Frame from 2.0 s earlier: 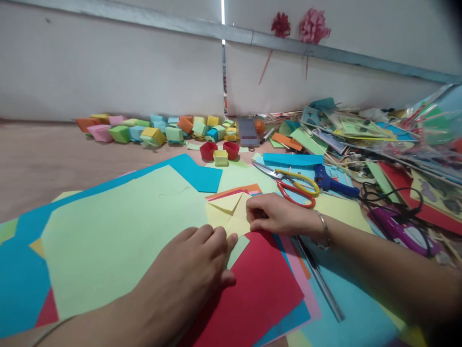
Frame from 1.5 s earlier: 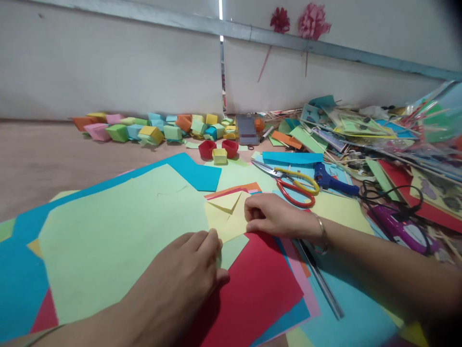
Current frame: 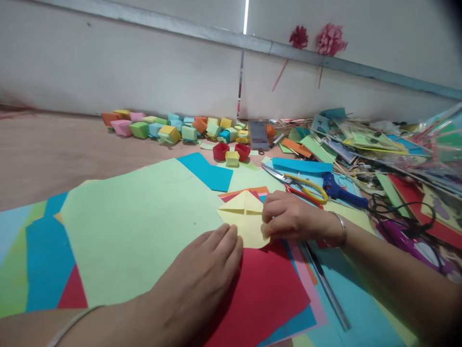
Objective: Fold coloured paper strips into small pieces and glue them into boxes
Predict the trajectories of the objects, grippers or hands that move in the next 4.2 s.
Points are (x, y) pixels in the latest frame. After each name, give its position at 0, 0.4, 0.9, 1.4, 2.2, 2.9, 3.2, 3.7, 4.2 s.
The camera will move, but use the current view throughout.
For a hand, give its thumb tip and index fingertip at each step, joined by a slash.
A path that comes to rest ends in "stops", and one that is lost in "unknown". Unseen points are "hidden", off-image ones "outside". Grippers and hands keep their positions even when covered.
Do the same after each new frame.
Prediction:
left hand: (223, 257)/(236, 244) (223, 263)/(243, 247) (226, 260)/(241, 244) (237, 262)/(237, 252) (239, 272)/(244, 244) (245, 258)/(243, 250) (244, 252)/(240, 255) (237, 241)/(228, 252) (230, 227)/(223, 241)
right hand: (265, 237)/(269, 239) (251, 221)/(264, 222) (248, 223)/(262, 217) (248, 222)/(262, 217) (258, 223)/(268, 208) (264, 221)/(269, 230) (262, 227)/(267, 235) (256, 229)/(261, 236) (253, 235)/(259, 233)

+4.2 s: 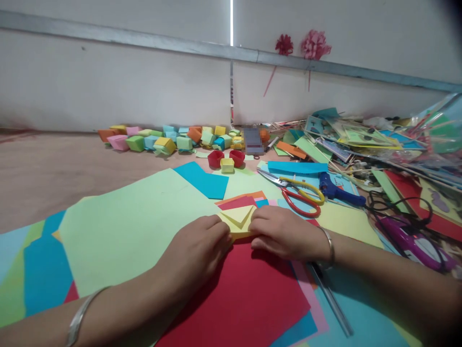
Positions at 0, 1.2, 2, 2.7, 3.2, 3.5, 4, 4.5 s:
yellow folded paper: (238, 222) (237, 222) (239, 205) (239, 210) (238, 209) (239, 212) (238, 218) (240, 216)
left hand: (226, 235)/(219, 249) (227, 221)/(223, 226) (233, 212)/(219, 225) (238, 222)/(235, 213) (239, 218)/(237, 213) (238, 218)/(235, 220) (231, 218)/(232, 209) (224, 209)/(227, 216)
right hand: (250, 241)/(255, 239) (246, 220)/(254, 221) (253, 206)/(261, 216) (250, 213)/(261, 217) (251, 212)/(257, 195) (251, 212)/(254, 204) (251, 216)/(246, 209) (257, 216)/(251, 216)

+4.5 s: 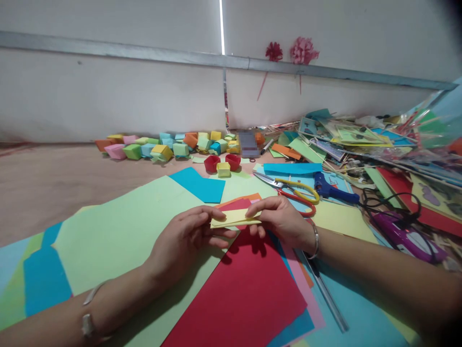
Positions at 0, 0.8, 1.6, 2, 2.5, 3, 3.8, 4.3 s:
yellow folded paper: (235, 219) (239, 209) (241, 210) (246, 218) (250, 217) (253, 221) (255, 220) (254, 234)
left hand: (219, 212)/(223, 219) (250, 219)/(250, 223) (236, 216)/(244, 213) (242, 226)/(247, 218) (250, 223)/(251, 237) (250, 227)/(245, 241) (248, 227)/(234, 244) (248, 228)/(237, 247)
right hand: (252, 218)/(246, 218) (241, 235)/(237, 227) (257, 217)/(245, 211) (256, 214)/(252, 218) (261, 214)/(259, 218) (267, 216)/(265, 229) (258, 222)/(264, 219) (265, 219)/(256, 216)

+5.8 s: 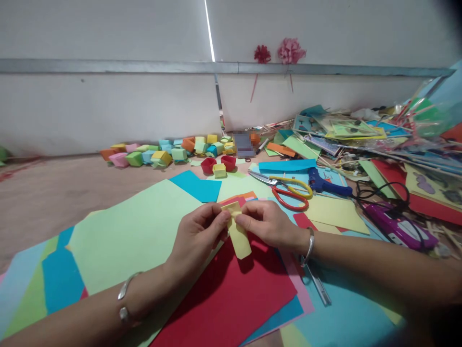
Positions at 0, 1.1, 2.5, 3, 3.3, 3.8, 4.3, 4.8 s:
yellow folded paper: (238, 231) (232, 216) (236, 214) (236, 231) (230, 231) (241, 227) (240, 228) (231, 230)
left hand: (232, 212)/(226, 227) (224, 197)/(219, 213) (232, 209)/(228, 221) (222, 229)/(227, 229) (217, 239)/(218, 251) (229, 252)/(220, 262) (227, 239)/(221, 251) (235, 225)/(234, 230)
right hand: (235, 216)/(247, 227) (241, 216)/(242, 221) (246, 207)/(249, 214) (246, 219)/(249, 224) (238, 226)/(241, 232) (257, 229)/(261, 239) (257, 214)/(256, 218) (243, 221)/(246, 229)

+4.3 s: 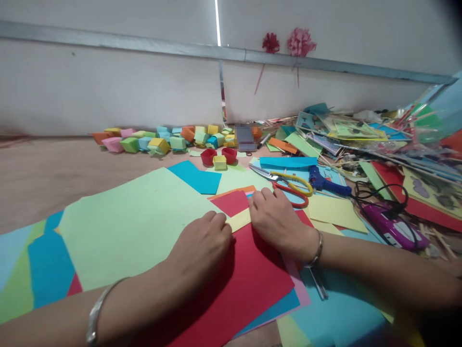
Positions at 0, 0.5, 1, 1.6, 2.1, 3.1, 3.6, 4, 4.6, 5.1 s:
yellow folded paper: (239, 221) (231, 222) (238, 222) (244, 229) (246, 227) (249, 223) (249, 222) (248, 221) (248, 224) (247, 232)
left hand: (226, 231)/(219, 243) (235, 217)/(233, 222) (218, 218)/(230, 219) (222, 223)/(231, 225) (229, 234)/(231, 242) (231, 228)/(231, 240) (236, 222)/(236, 220) (234, 220)/(233, 216) (235, 220)/(239, 209) (227, 225)/(231, 232)
right hand: (257, 208)/(256, 212) (244, 214)/(246, 222) (252, 222)/(251, 229) (256, 226)/(263, 235) (262, 231)/(256, 229) (260, 231)/(265, 236) (259, 224)/(267, 232) (259, 223)/(266, 230) (258, 227)/(256, 212) (261, 223)/(263, 231)

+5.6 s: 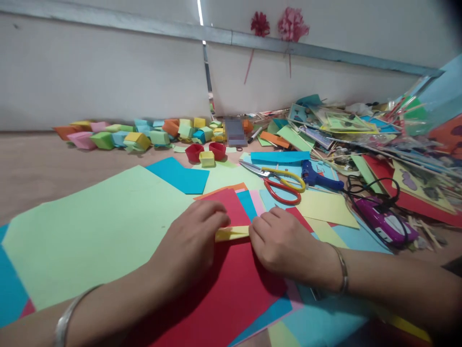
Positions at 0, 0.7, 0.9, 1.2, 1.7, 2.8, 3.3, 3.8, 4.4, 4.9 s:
yellow folded paper: (233, 233) (202, 210) (208, 210) (213, 219) (221, 211) (226, 209) (222, 195) (217, 225) (217, 230) (215, 231)
left hand: (210, 227)/(225, 228) (213, 221)/(215, 203) (210, 240)/(216, 216) (212, 247)/(224, 218) (237, 226)/(240, 226) (234, 228)/(246, 223) (216, 195)/(218, 203) (203, 226)/(211, 231) (193, 234)/(194, 244) (194, 237)/(201, 249)
right hand: (256, 229)/(260, 240) (213, 226)/(210, 219) (228, 206)/(217, 201) (221, 211)/(227, 214) (233, 190)/(237, 200) (236, 183)/(238, 171) (235, 179)/(232, 184) (231, 208)/(232, 215) (231, 214)/(230, 222) (215, 223)/(223, 226)

